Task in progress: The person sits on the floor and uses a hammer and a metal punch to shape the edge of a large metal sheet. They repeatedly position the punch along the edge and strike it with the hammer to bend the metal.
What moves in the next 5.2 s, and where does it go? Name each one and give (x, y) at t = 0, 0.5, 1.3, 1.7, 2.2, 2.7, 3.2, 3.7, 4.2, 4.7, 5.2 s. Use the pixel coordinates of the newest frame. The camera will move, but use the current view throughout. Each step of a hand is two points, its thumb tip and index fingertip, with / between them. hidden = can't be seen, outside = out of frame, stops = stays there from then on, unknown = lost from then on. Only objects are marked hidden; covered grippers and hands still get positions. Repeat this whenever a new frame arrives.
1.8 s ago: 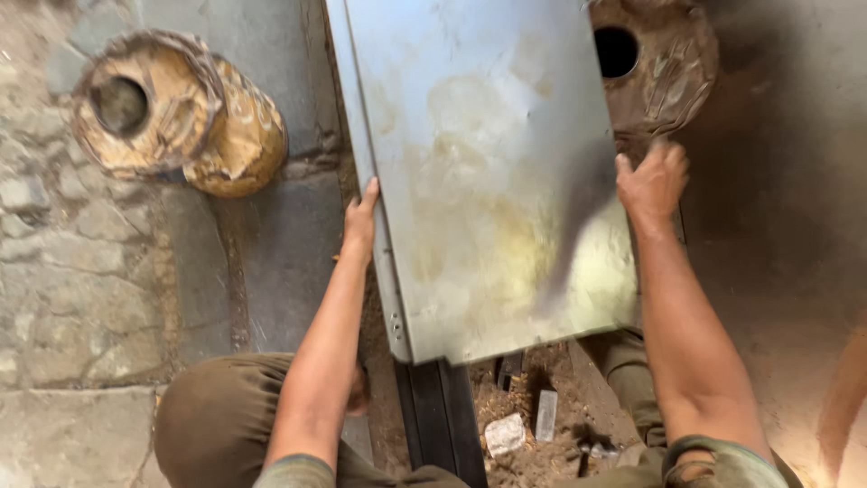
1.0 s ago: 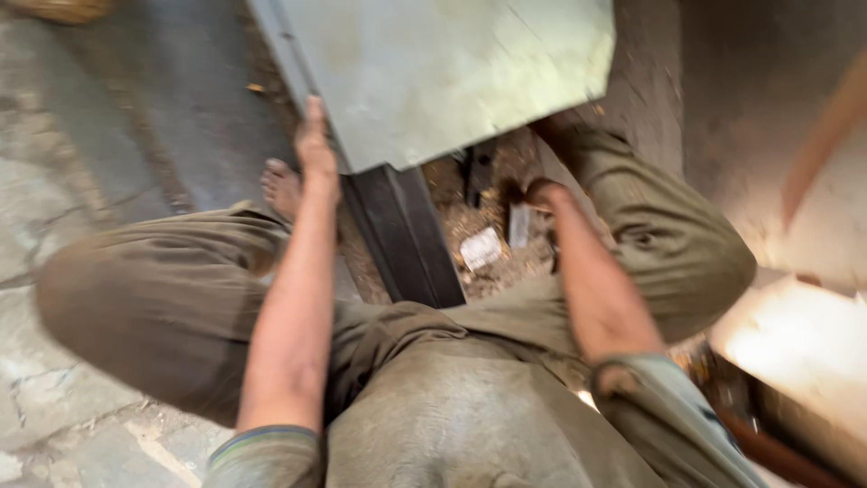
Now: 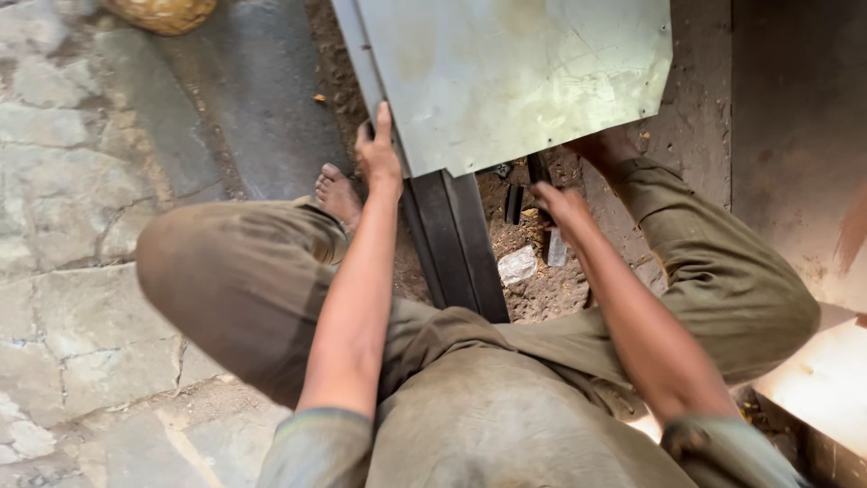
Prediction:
large grey metal sheet: (508, 75) (480, 74) (504, 79) (509, 94) (502, 98) (510, 99) (499, 33) stops
ball-peen hammer with wooden handle: (593, 294) (593, 294) (593, 294) (593, 294) (593, 294) (593, 294) (593, 294) (593, 294) (618, 284) (723, 290) (811, 383)
wide-bladed metal punch: (501, 171) (501, 171) (501, 171) (501, 171) (501, 171) (495, 185) (582, 190) (298, 292) (260, 304) (236, 322) (534, 235)
dark metal block with a hole: (538, 171) (450, 278) (455, 195) (459, 186) (455, 157) stops
left hand: (385, 107)/(379, 118) (359, 105)/(380, 115) (372, 96)/(382, 105) (376, 101)/(389, 97) (367, 101)/(377, 90) (363, 111)/(383, 102) (486, 172)/(444, 91) (325, 222)/(310, 218) (280, 253)/(274, 251) (195, 323)/(202, 319) (537, 241)/(534, 234)
right hand: (531, 187)/(542, 190) (447, 261)/(484, 229) (443, 201)/(479, 164) (446, 191)/(475, 164) (501, 186)/(522, 163) (503, 202)/(519, 177) (557, 212)/(577, 148) (676, 280)/(699, 280) (611, 288)/(608, 291) (740, 263)/(751, 269) (782, 361)/(808, 364)

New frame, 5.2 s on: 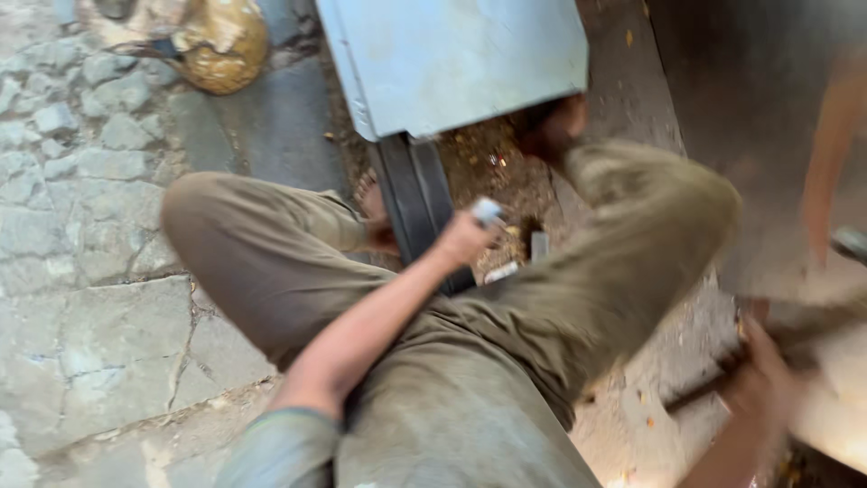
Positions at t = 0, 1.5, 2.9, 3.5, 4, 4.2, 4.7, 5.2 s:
large grey metal sheet: (461, 57) (461, 57) (396, 19) (345, 18) stops
ball-peen hammer with wooden handle: (772, 346) (708, 188) (527, 209) (490, 170) (477, 162) (454, 139) (451, 117) (429, 123)
wide-bladed metal punch: (488, 214) (385, 157) (376, 125) (371, 126) (365, 144) (335, 138) (357, 99) (355, 95)
left hand: (498, 228)/(498, 225) (406, 156)/(403, 158) (373, 105)/(368, 128) (373, 106)/(379, 122) (355, 125)/(357, 132) (322, 129)/(316, 119) (375, 103)/(359, 82) (374, 100)/(356, 77)
right hand: (743, 330)/(772, 332) (697, 200)/(705, 206) (537, 271)/(541, 250) (510, 229)/(517, 214) (495, 217)/(503, 203) (480, 189)/(489, 176) (467, 177)/(478, 159) (448, 168)/(468, 156)

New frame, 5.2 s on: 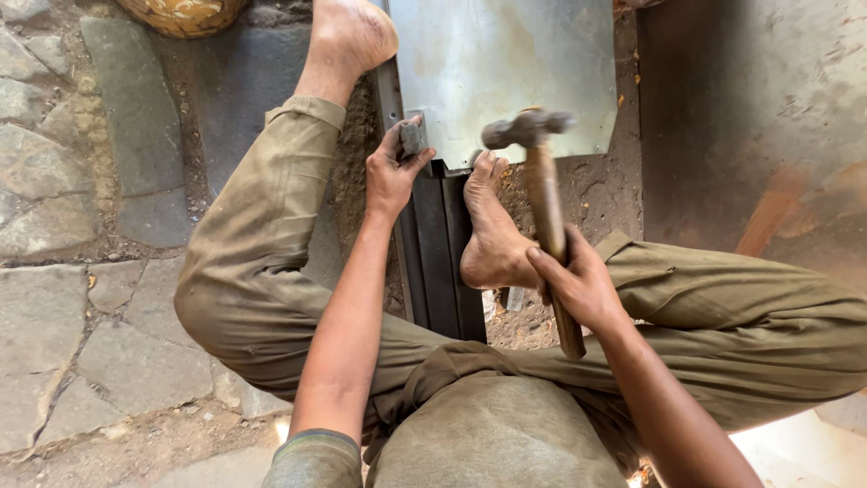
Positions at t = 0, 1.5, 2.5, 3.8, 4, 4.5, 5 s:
ball-peen hammer with wooden handle: (546, 210) (794, 214) (484, 71) (742, 217) (776, 224) (584, 219) (593, 216)
wide-bladed metal punch: (412, 137) (411, 139) (408, 136) (394, 209) (409, 248) hidden hidden
dark metal block with a hole: (457, 172) (457, 172) (457, 172) (457, 172) (457, 172) (457, 172) (441, 193)
left hand: (434, 149)/(416, 117) (430, 161)/(414, 122) (424, 150)/(406, 122) (409, 219)/(394, 188) (410, 249)/(397, 225) (357, 126)/(333, 129) (463, 185)/(422, 192)
right hand: (531, 251)/(540, 238) (687, 181)/(647, 170) (534, 141)/(542, 141) (729, 291)/(720, 291) (745, 319)/(723, 306) (578, 270)/(572, 270) (589, 245)/(577, 256)

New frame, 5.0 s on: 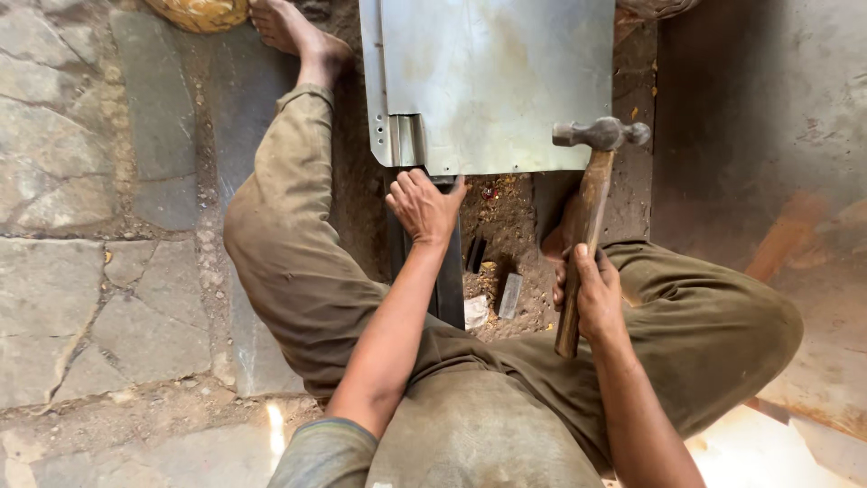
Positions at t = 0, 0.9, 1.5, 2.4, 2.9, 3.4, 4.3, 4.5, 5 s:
large grey metal sheet: (490, 81) (480, 62) (466, 70) (467, 81) (473, 78) (474, 81) (482, 91) (485, 89) (476, 82)
ball-peen hammer with wooden handle: (588, 217) (566, 178) (547, 210) (459, 174) (453, 209) (450, 163) (442, 201) (437, 210) (472, 192)
dark metal block with a hole: (442, 180) (451, 287) stops
left hand: (465, 174)/(422, 178) (382, 85)/(375, 97) (382, 88)/(372, 104) (373, 84)/(379, 90) (376, 96)/(390, 88) (377, 92)/(391, 92) (377, 95)/(388, 83) (385, 94)/(393, 92) (381, 99)/(396, 99)
right hand: (582, 244)/(569, 254) (538, 234)/(542, 228) (481, 246)/(486, 228) (467, 220)/(475, 223) (464, 247)/(482, 247) (457, 210)/(463, 218) (457, 249)/(469, 248) (454, 251)/(474, 246) (462, 233)/(473, 230)

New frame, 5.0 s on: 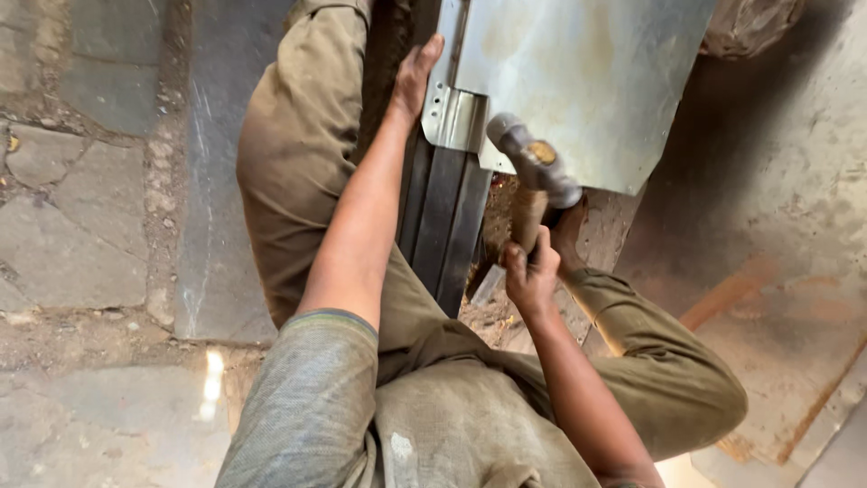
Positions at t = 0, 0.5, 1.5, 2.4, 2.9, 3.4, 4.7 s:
large grey metal sheet: (569, 84) (568, 87) (560, 94) (549, 111) stops
ball-peen hammer with wooden handle: (531, 197) (512, 164) (497, 171) (473, 191) (486, 185) (473, 185) (523, 181)
left hand: (433, 59)/(442, 61) (432, 65)/(439, 62) (430, 62)/(429, 57) (422, 57)/(426, 43) (422, 63)/(433, 60) (420, 66)/(430, 53) (420, 78)/(428, 80)
right hand: (515, 238)/(518, 233) (516, 215)/(510, 225) (503, 216)/(506, 221) (484, 239)/(496, 248) (495, 223)/(501, 220) (486, 237)/(497, 239) (530, 213)/(530, 205)

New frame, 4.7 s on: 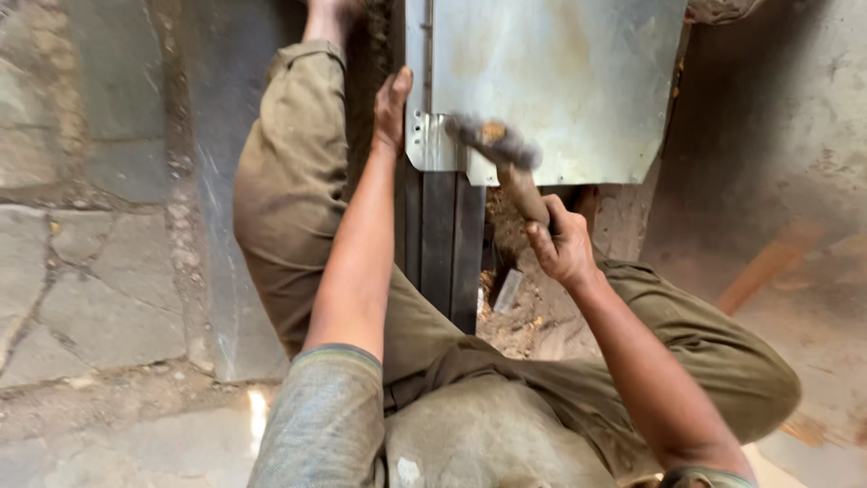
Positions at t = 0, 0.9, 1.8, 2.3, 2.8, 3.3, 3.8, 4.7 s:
large grey metal sheet: (542, 87) (533, 88) (522, 64) (446, 38) outside outside (336, 49) (329, 40)
ball-peen hammer with wooden handle: (515, 179) (472, 207) (514, 268) stops
left hand: (403, 86)/(414, 84) (393, 78)/(406, 71) (403, 60)/(402, 63) (372, 50)/(325, 33) outside (539, 55)/(482, 8) (503, 108)/(485, 61) (366, 135)/(369, 123)
right hand: (523, 214)/(526, 202) (489, 245)/(510, 246) (572, 184)/(584, 148) (493, 239)/(484, 195) (314, 201)/(310, 131) (282, 237)/(282, 230) (274, 219)/(265, 238) (501, 239)/(539, 229)

